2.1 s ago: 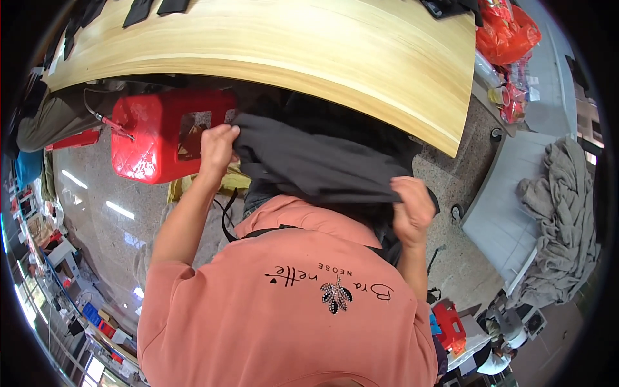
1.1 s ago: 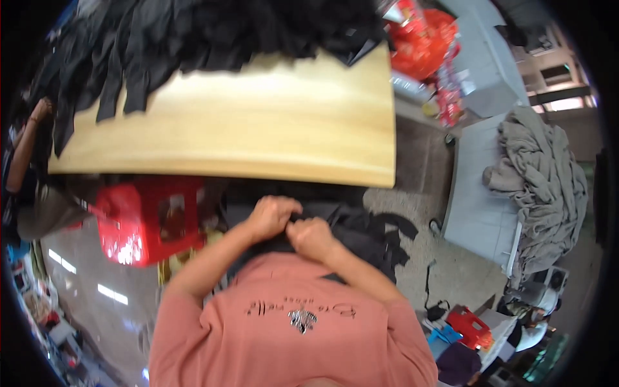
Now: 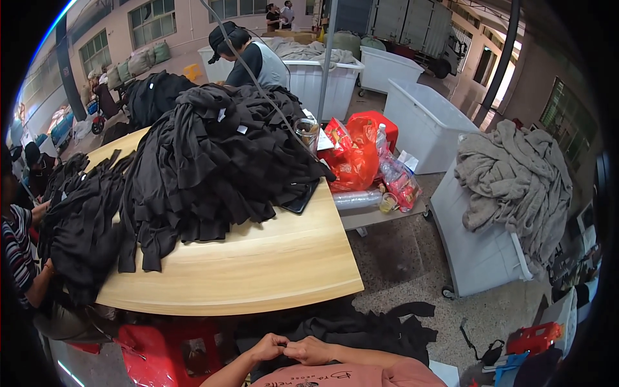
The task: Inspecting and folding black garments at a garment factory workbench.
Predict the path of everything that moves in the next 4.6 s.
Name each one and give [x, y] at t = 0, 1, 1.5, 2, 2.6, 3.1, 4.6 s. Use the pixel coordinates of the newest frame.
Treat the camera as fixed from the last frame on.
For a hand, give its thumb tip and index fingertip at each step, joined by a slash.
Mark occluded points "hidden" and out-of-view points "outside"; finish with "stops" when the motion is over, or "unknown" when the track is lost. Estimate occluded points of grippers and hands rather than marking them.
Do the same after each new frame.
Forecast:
black buttoned garment: [305, 332] [309, 331] [310, 329] [310, 329] [311, 328] [311, 328] [301, 345]
right hand: [294, 357]/[290, 354] [296, 356]/[292, 352] [293, 352]/[285, 346] [295, 353]/[295, 352] [296, 349]/[293, 346] [296, 349]/[295, 347] [295, 343]/[296, 341]

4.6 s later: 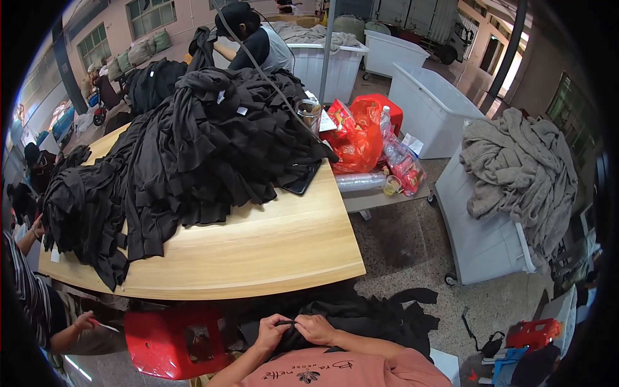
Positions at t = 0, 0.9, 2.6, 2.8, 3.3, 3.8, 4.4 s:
black buttoned garment: [302, 329] [298, 331] [286, 337] [284, 337] [285, 340] [286, 342] [292, 339]
right hand: [295, 326]/[297, 325] [301, 318]/[305, 318] [293, 329]/[288, 326] [292, 330]/[289, 331] [288, 335]/[289, 334] [287, 340]/[285, 334] [288, 328]/[286, 326]

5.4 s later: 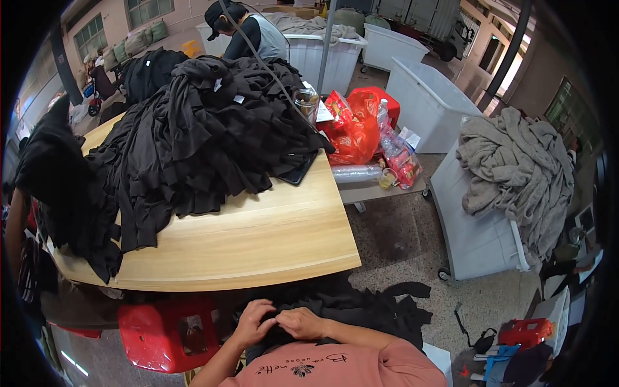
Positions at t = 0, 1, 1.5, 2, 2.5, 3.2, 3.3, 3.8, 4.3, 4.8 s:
left hand: [276, 319]/[272, 310] [282, 321]/[283, 319] [283, 325]/[284, 321] [283, 324]/[288, 322] [285, 319]/[288, 319] [283, 317]/[285, 316] stops
right hand: [281, 326]/[282, 322] [291, 324]/[286, 319] [292, 325]/[290, 322] [290, 323]/[286, 318] [295, 321]/[294, 321] [291, 319]/[289, 317] [291, 320]/[289, 319] [287, 319]/[286, 317] stops

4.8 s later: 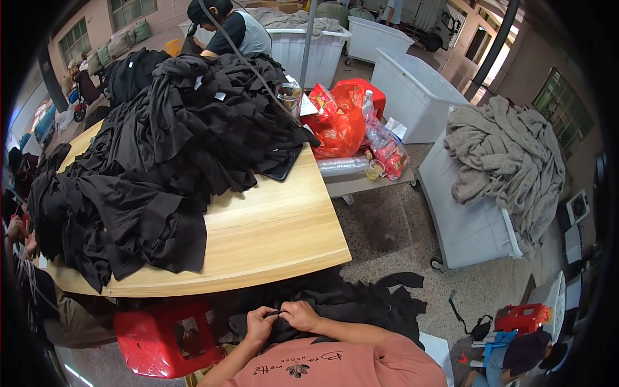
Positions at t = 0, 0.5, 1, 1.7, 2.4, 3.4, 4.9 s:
black buttoned garment: [281, 329] [288, 328] [287, 329] [278, 322] [269, 334] stops
left hand: [277, 315]/[278, 313] [277, 307]/[278, 305] [281, 313]/[282, 310] [257, 311]/[257, 310] [263, 306]/[262, 305] [270, 313]/[272, 313] [267, 319]/[269, 317]
right hand: [280, 314]/[284, 313] [283, 308]/[287, 307] [285, 309]/[285, 307] [290, 304]/[291, 302] [273, 324]/[268, 322] stops

